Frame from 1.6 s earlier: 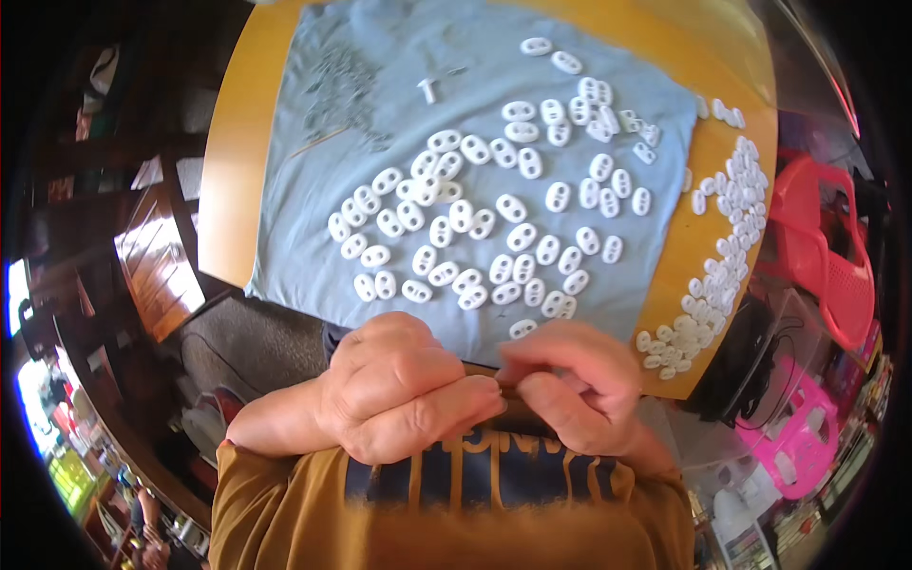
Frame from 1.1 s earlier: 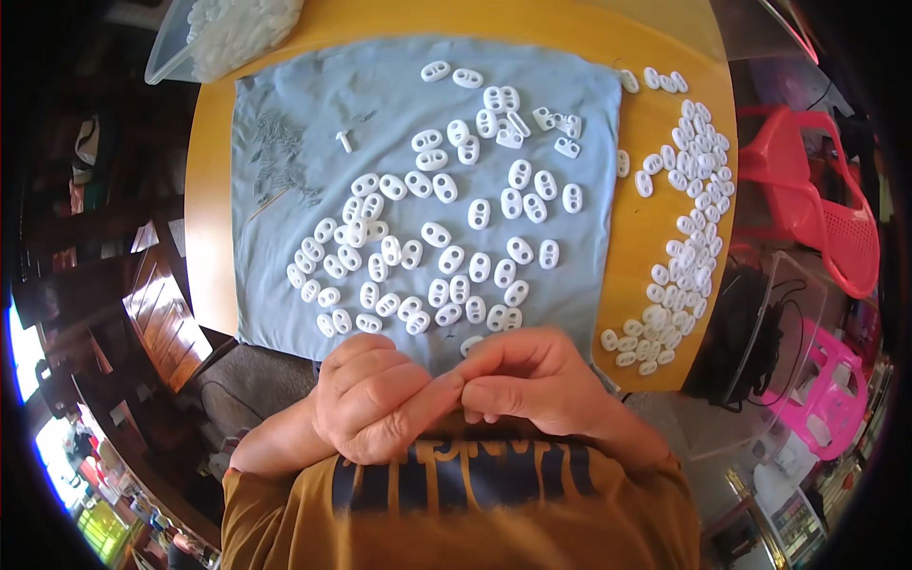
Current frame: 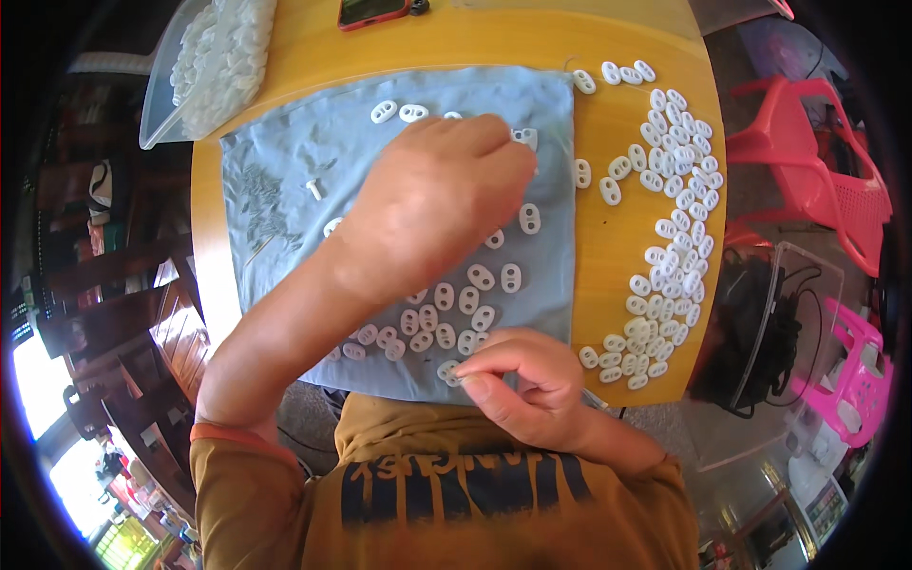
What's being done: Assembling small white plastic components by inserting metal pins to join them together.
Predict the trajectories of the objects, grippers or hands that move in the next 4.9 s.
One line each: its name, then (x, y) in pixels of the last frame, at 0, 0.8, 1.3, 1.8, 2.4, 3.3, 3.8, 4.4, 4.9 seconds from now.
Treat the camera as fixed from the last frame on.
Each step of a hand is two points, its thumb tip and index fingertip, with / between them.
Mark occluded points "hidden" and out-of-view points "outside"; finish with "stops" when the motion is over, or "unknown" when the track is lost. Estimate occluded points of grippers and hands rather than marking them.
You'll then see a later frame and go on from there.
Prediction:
white plastic cord-lock plunger: (493, 244) (440, 383) (432, 390) (442, 385) (413, 369) (328, 371) (359, 400) (356, 389) (354, 379)
white oval two-hole shell: (399, 269) (399, 269) (399, 269) (399, 269) (399, 269) (374, 323) (388, 375) (385, 379) (392, 374)
small metal spring: (453, 378) (462, 383) (449, 389) (439, 379) (428, 368) (339, 368) (370, 398) (369, 385) (365, 373)
left hand: (501, 181)/(509, 173) (427, 385)/(427, 385) (421, 393)/(420, 390) (432, 393)/(432, 396) (404, 373)/(409, 372) (322, 373)/(320, 365) (348, 401)/(355, 383) (347, 392)/(353, 372) (343, 381)/(352, 366)
right hand: (468, 380)/(465, 371) (466, 390)/(459, 381) (457, 396)/(450, 388) (457, 387)/(461, 381) (456, 374)/(459, 348) (387, 333)/(372, 308) (405, 371)/(400, 349) (415, 392)/(398, 359) (410, 387)/(389, 355)

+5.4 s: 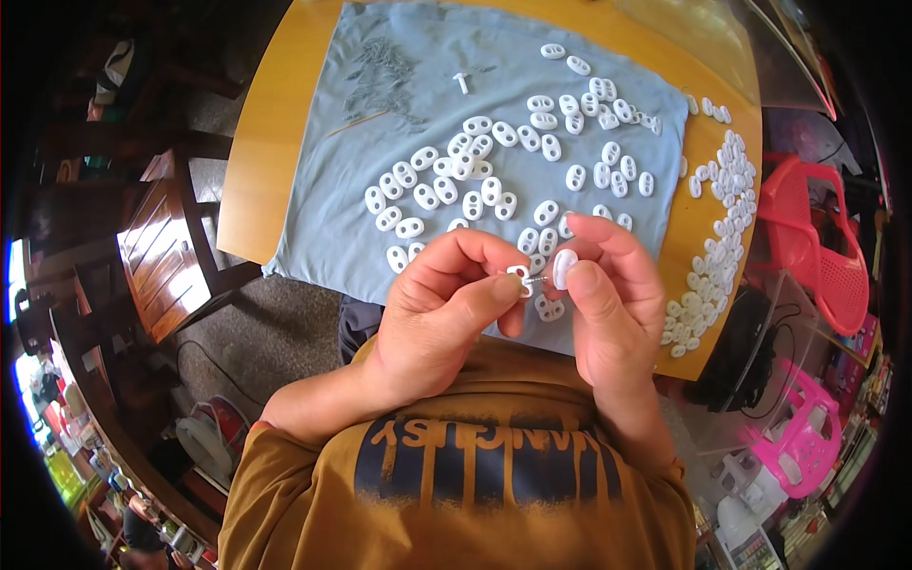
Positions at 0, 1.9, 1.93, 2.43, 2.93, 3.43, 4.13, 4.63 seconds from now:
white plastic cord-lock plunger: (519, 281) (534, 310) (535, 311) (535, 315) (537, 321) (538, 306) hidden hidden
white oval two-hole shell: (564, 268) (544, 296) (544, 296) (541, 302) (543, 313) (545, 299) hidden hidden
left hand: (508, 282)/(514, 269) (510, 327)/(533, 266) (510, 327)/(534, 266) (513, 332)/(529, 279) (522, 335)/(528, 291) (525, 325)/(530, 291) outside (586, 127)/(620, 113)
right hand: (582, 268)/(569, 236) (538, 330)/(544, 263) (538, 329)/(544, 262) (539, 325)/(538, 264) (541, 331)/(537, 282) (548, 314)/(542, 273) (567, 291)/(571, 266) (540, 306)/(550, 269)

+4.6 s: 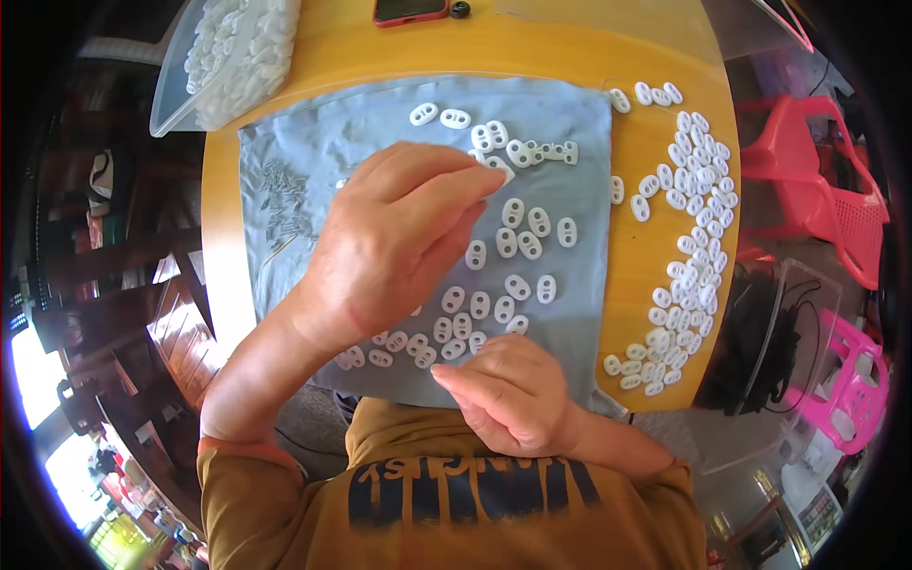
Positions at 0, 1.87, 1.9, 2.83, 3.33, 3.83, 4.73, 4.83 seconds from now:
white plastic cord-lock plunger: (550, 151) (327, 390) (328, 388) (325, 368) stops
left hand: (460, 202)/(491, 173) (322, 404)/(314, 387) (322, 400)/(314, 384) (318, 372)/(312, 354) stops
right hand: (462, 387)/(445, 367) (336, 233)/(321, 220) (334, 235)/(320, 224) (345, 229)/(336, 225) (351, 227)/(338, 226) (322, 222)/(312, 212) (357, 225)/(349, 221) (355, 229)/(345, 227)

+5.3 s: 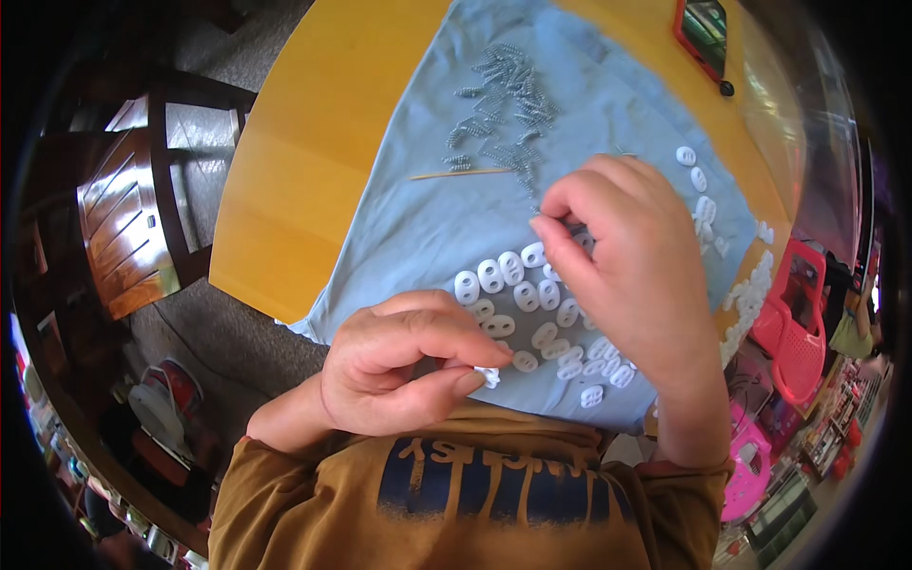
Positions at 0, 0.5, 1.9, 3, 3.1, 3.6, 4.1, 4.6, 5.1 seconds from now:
white plastic cord-lock plunger: (487, 376) (464, 366) hidden (444, 378) (445, 377) (442, 375) (442, 365) stops
left hand: (469, 372)/(500, 353) (451, 371)/(468, 353) unknown
right hand: (565, 217)/(579, 213) (677, 181)/(688, 188) (744, 144)/(743, 127) (739, 119)/(737, 97) (741, 119)/(740, 96) (741, 140)/(740, 109) (736, 174)/(727, 148) (751, 161)/(748, 149) (752, 149)/(749, 138)

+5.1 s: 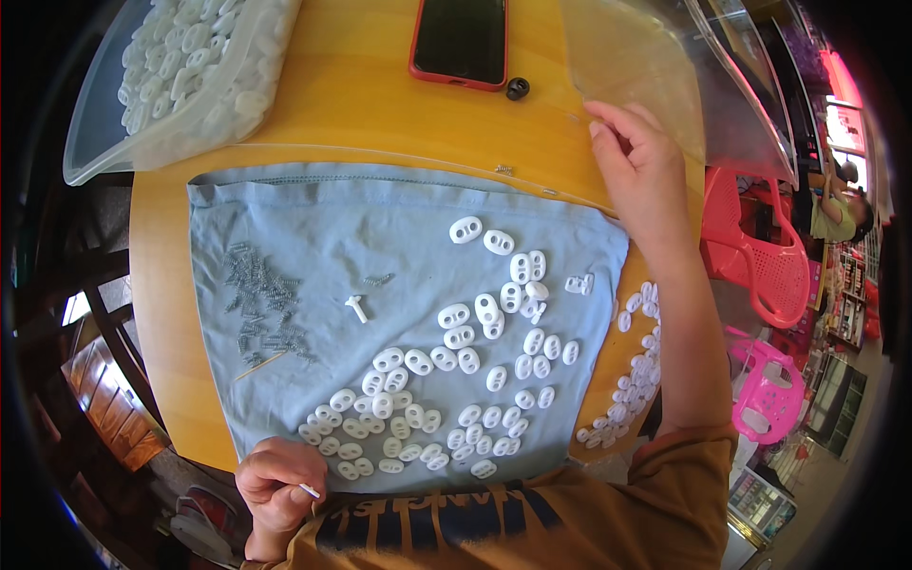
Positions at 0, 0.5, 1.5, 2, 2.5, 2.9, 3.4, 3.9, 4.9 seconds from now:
white plastic cord-lock plunger: (309, 490) (309, 492) (308, 496) (312, 493) (308, 494) (307, 493) (307, 494) (310, 495) (395, 530)
small metal spring: (574, 117) (565, 98) (491, 178) (440, 238) (433, 223) hidden hidden hidden hidden
small metal spring: (504, 170) (504, 170) (504, 170) (504, 170) (504, 170) (504, 170) (502, 181) (477, 310) (426, 528)
left hand: (303, 491)/(300, 479) (303, 492)/(300, 479) (304, 496)/(300, 484) (306, 494)/(301, 482) (304, 495)/(299, 482) (302, 494)/(299, 481) (301, 494)/(298, 484) (303, 496)/(298, 483) (384, 532)/(384, 518)
right hand: (600, 127)/(594, 113) (579, 116)/(583, 118) (596, 126)/(601, 126) (461, 252)/(473, 249) (484, 195)/(491, 188) (527, 174)/(524, 162) (523, 191)/(537, 190) (466, 227)/(492, 237) (437, 530)/(434, 525)

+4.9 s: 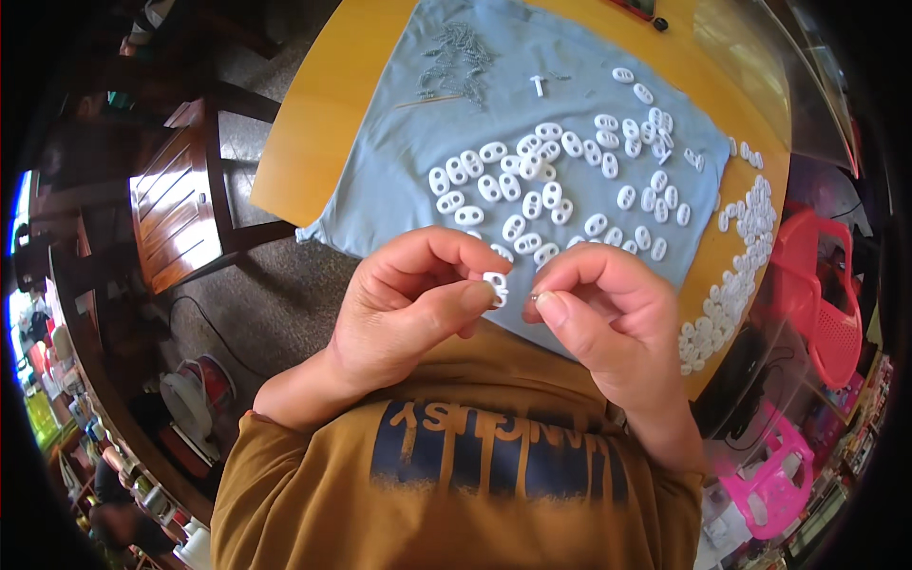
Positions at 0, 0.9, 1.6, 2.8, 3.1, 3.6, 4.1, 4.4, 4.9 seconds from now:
white plastic cord-lock plunger: (494, 289) (521, 325) (518, 311) (506, 313) (504, 314) (503, 279) (513, 278) (557, 275) (584, 269)
small metal spring: (533, 298) (534, 325) (530, 311) hidden hidden (514, 285) (527, 286) (575, 281) (603, 269)
white oval two-hole shell: (661, 209) (661, 209) (661, 209) (661, 209) (661, 209) (661, 209) (651, 212) (654, 241) (622, 251)
left hand: (478, 291)/(492, 262) (506, 330)/(521, 307) (501, 321)/(514, 299) (494, 323)/(507, 311) (485, 322)/(498, 309) (492, 289)/(496, 252) (499, 290)/(513, 251) (537, 289)/(565, 243) (571, 286)/(588, 245)
right hand: (547, 301)/(544, 297) (545, 329)/(543, 324) (532, 314)/(539, 310) (523, 313)/(530, 309) (514, 317)/(524, 309) (674, 222)/(680, 226) (652, 226)/(660, 216) (667, 248)/(650, 217) (639, 266)/(619, 225)

